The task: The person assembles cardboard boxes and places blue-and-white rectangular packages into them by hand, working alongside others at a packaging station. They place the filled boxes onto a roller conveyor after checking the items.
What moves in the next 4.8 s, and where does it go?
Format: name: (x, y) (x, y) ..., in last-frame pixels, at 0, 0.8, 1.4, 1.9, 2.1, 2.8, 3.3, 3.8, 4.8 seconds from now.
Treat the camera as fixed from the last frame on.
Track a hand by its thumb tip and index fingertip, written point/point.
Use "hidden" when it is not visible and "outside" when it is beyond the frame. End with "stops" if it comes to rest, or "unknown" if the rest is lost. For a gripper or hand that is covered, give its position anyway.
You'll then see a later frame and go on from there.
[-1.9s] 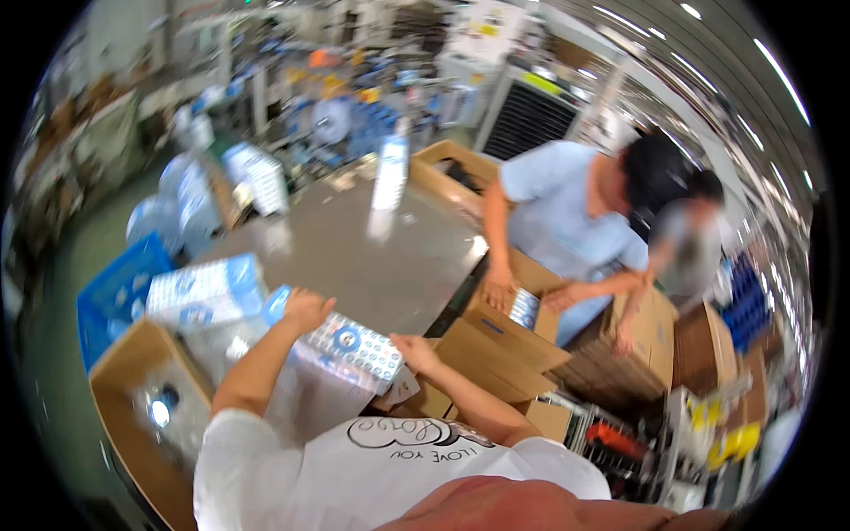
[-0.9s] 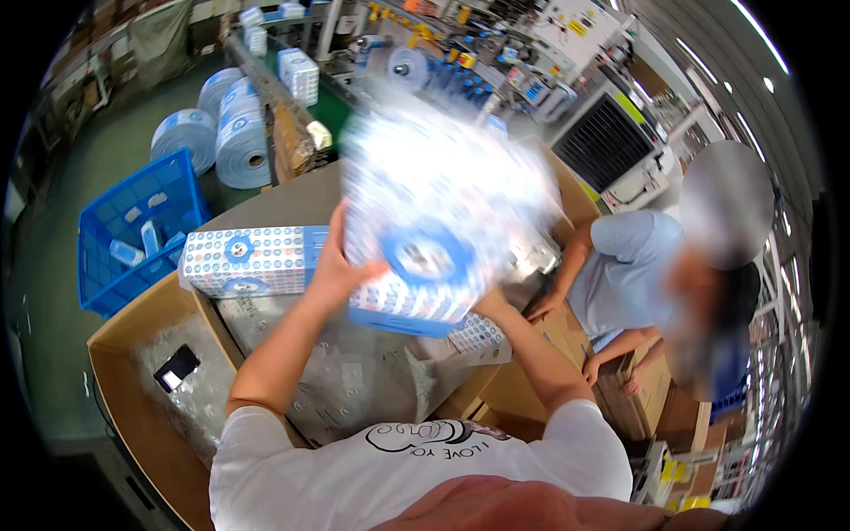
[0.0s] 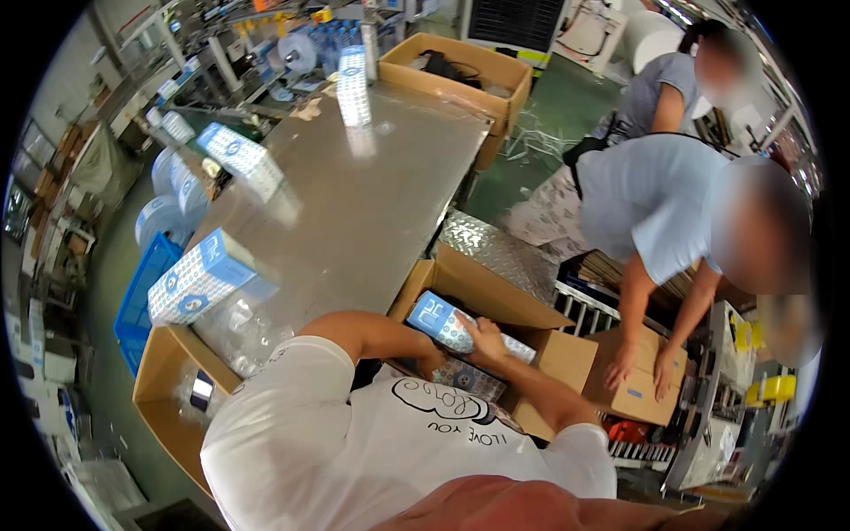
blue-and-white tissue pack: (465, 332) (427, 334) (427, 334) hidden hidden hidden hidden hidden hidden
blue-and-white tissue pack: (242, 159) (268, 178) (340, 270) (176, 230) (181, 230) (471, 310) (450, 374) (446, 361) (446, 361)
blue-and-white tissue pack: (177, 127) (177, 127) (177, 127) (177, 127) (265, 170) (378, 182) (477, 328) stops
left hand: (427, 373)/(442, 359) (333, 332)/(335, 318) (350, 285)/(357, 239) (161, 262)/(173, 236) (162, 259)/(173, 232) (425, 334)/(428, 258) (443, 401)/(466, 373) (324, 347)/(318, 327) (253, 309)/(259, 297)
right hand: (468, 352)/(459, 312) (286, 196)/(289, 162) (399, 287)/(384, 246) (290, 194)/(292, 159) (289, 193)/(287, 162) (453, 191)/(463, 111) (477, 340)/(461, 315) (447, 328)/(450, 323) (322, 297)/(319, 298)

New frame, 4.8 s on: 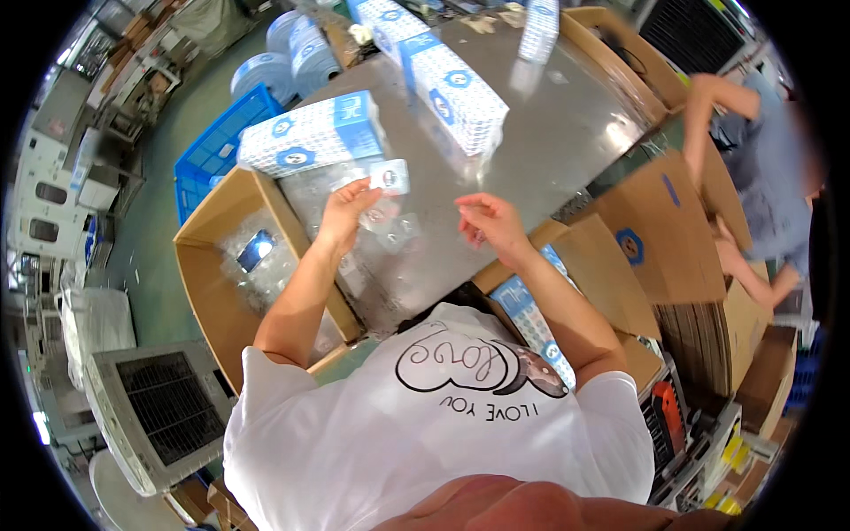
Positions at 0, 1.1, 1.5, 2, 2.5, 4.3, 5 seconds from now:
blue-and-white tissue pack: (456, 96) (456, 96) (465, 120) (431, 162) (389, 87) (590, 349) hidden
blue-and-white tissue pack: (388, 24) (388, 24) (388, 24) (398, 54) (483, 75) (619, 331) hidden
cardboard box: (571, 305) (571, 305) (571, 305) (571, 305) (571, 305) (581, 337) (584, 345)
small clear plastic hook: (388, 177) (550, 272) hidden hidden hidden hidden hidden
left hand: (379, 190)/(387, 180) (511, 243)/(521, 229) (371, 227)/(370, 201) (451, 199)/(491, 161) (357, 101)/(377, 93) (587, 313)/(599, 292) (596, 314)/(603, 284)
right hand: (464, 207)/(457, 206) (553, 260)/(549, 250) (459, 159)/(464, 115) (449, 89)/(449, 54) (493, 141)/(519, 99) (596, 379)/(620, 377) (609, 380)/(636, 371)

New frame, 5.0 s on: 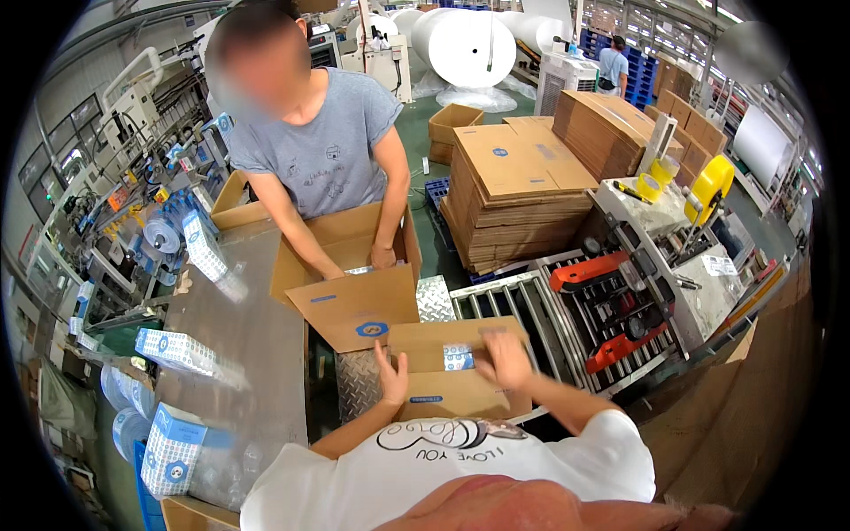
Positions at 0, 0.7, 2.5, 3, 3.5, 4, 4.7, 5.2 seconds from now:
cardboard box: (454, 369) (525, 333) hidden hidden hidden hidden hidden hidden
cardboard box: hidden hidden hidden (479, 321) (435, 368) (434, 348) (431, 357) (372, 349)
left hand: (408, 357)/(388, 338) (503, 329)/(474, 317) (485, 419)/(488, 371) (390, 357)/(369, 318) (389, 341)/(381, 338) (398, 327)/(386, 323) (391, 355)/(346, 320) (297, 330)/(287, 318)
right hand: (480, 365)/(485, 334) (550, 305)/(555, 283) (525, 370)/(534, 370) (563, 90)/(575, 109) (536, 322)/(591, 322) (469, 381)/(455, 346) (434, 347)/(443, 305) (463, 364)/(455, 369)

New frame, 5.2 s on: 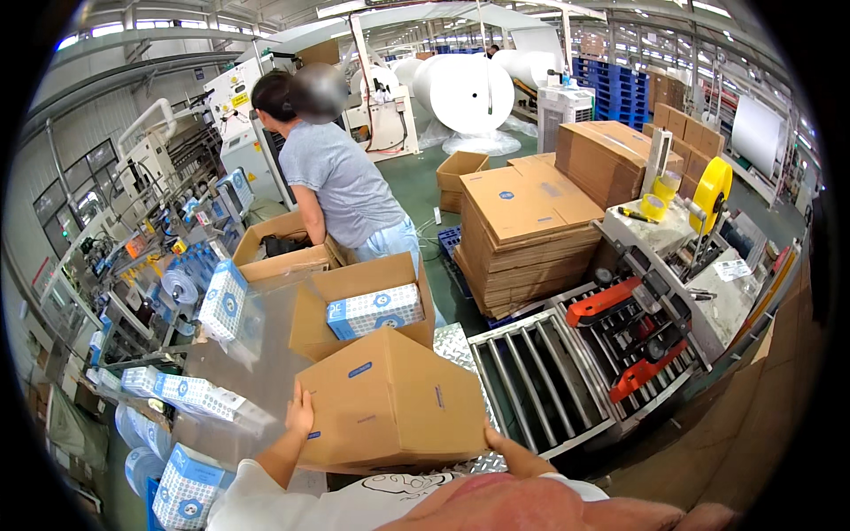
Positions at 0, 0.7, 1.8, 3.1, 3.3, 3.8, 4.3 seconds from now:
cardboard box: (388, 402) (447, 413) (419, 422) stops
blue-and-white tissue pack: (206, 397) (206, 397) (222, 427) (400, 465) hidden hidden hidden
blue-and-white tissue pack: (142, 381) (142, 381) (142, 381) (353, 435) (386, 463) (323, 468) hidden
blue-and-white tissue pack: hidden (109, 407) (109, 407) (109, 407) (109, 407) (190, 426) (201, 456)
blue-and-white tissue pack: hidden hidden (134, 398) (134, 398) (134, 398) (134, 398) (163, 416)
left hand: (311, 386)/(302, 375) (381, 408)/(363, 385) (270, 416)/(247, 393) (412, 479)/(419, 451) (396, 496)/(400, 485) (227, 436)/(219, 424) (271, 442)/(258, 420)
right hand: (480, 411)/(474, 417) (421, 448)/(411, 433) (390, 448)/(398, 443) (425, 430)/(388, 402) (437, 460)/(404, 436) (242, 426)/(219, 396) (203, 410)/(183, 385)

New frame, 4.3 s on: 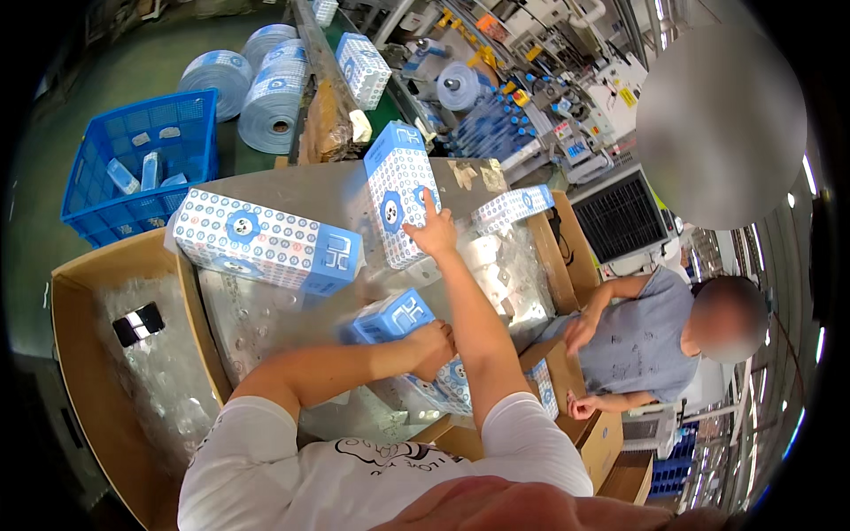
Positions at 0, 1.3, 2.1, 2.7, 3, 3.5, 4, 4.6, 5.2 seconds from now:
blue-and-white tissue pack: (418, 348) (423, 484) (423, 477) stops
blue-and-white tissue pack: (402, 192) (446, 444) (450, 450) stops
blue-and-white tissue pack: hidden hidden hidden hidden (501, 322) (501, 322) (501, 322) (501, 322) (474, 263)
small clear plastic hook: hidden hidden hidden (302, 331) (465, 451) (458, 428) hidden hidden hidden
left hand: (430, 373)/(449, 348) (415, 506)/(432, 487) (265, 321)/(254, 295) (300, 325)/(299, 328) (467, 441)/(463, 441) (463, 422)/(456, 421) (413, 429)/(412, 419) (413, 446)/(413, 432) (374, 439)/(375, 431)
right hand: (410, 230)/(434, 191) (423, 451)/(440, 422) (356, 386)/(363, 386) (452, 447)/(456, 436) (478, 451)/(471, 439) (470, 478)/(472, 468) (454, 480)/(450, 481) (436, 475)/(434, 477) (416, 252)/(444, 217)

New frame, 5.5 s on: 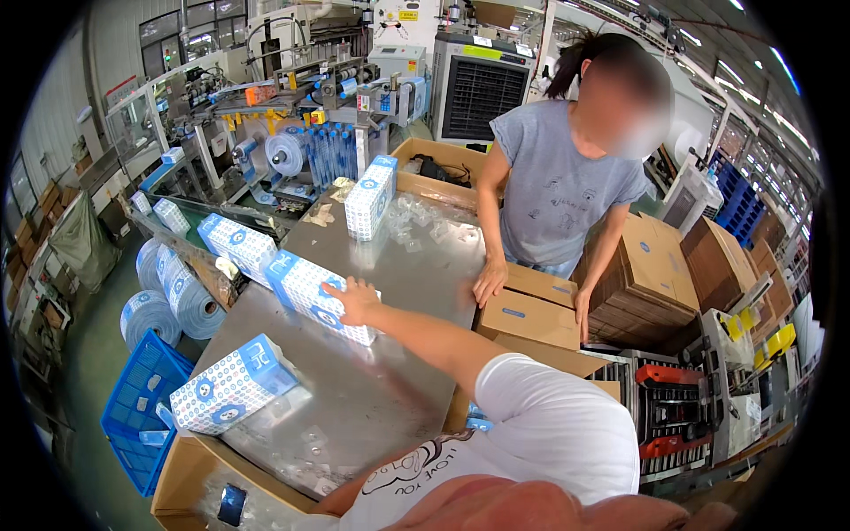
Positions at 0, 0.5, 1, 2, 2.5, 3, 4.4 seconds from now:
cardboard box: (545, 372) (545, 372) (545, 372) (545, 372) (545, 372) (545, 372) (569, 395)
blue-and-white tissue pack: (321, 297) (377, 410) (269, 351) (526, 410) (526, 418) (529, 415) (565, 412)
blue-and-white tissue pack: (239, 247) (239, 247) (260, 263) (657, 295) (547, 381) (548, 377) (574, 383)
left hand: (450, 433)/(457, 428) (383, 419)/(390, 371) (275, 403)/(241, 379) (497, 425)/(520, 392) (494, 422)/(507, 404) (502, 423)/(515, 404) (550, 424)/(548, 400)
right hand: (347, 320)/(325, 286) (423, 409)/(405, 384) (316, 307)/(309, 272) (609, 327)/(625, 266) (534, 401)/(534, 371) (549, 402)/(534, 373) (582, 453)/(572, 427)

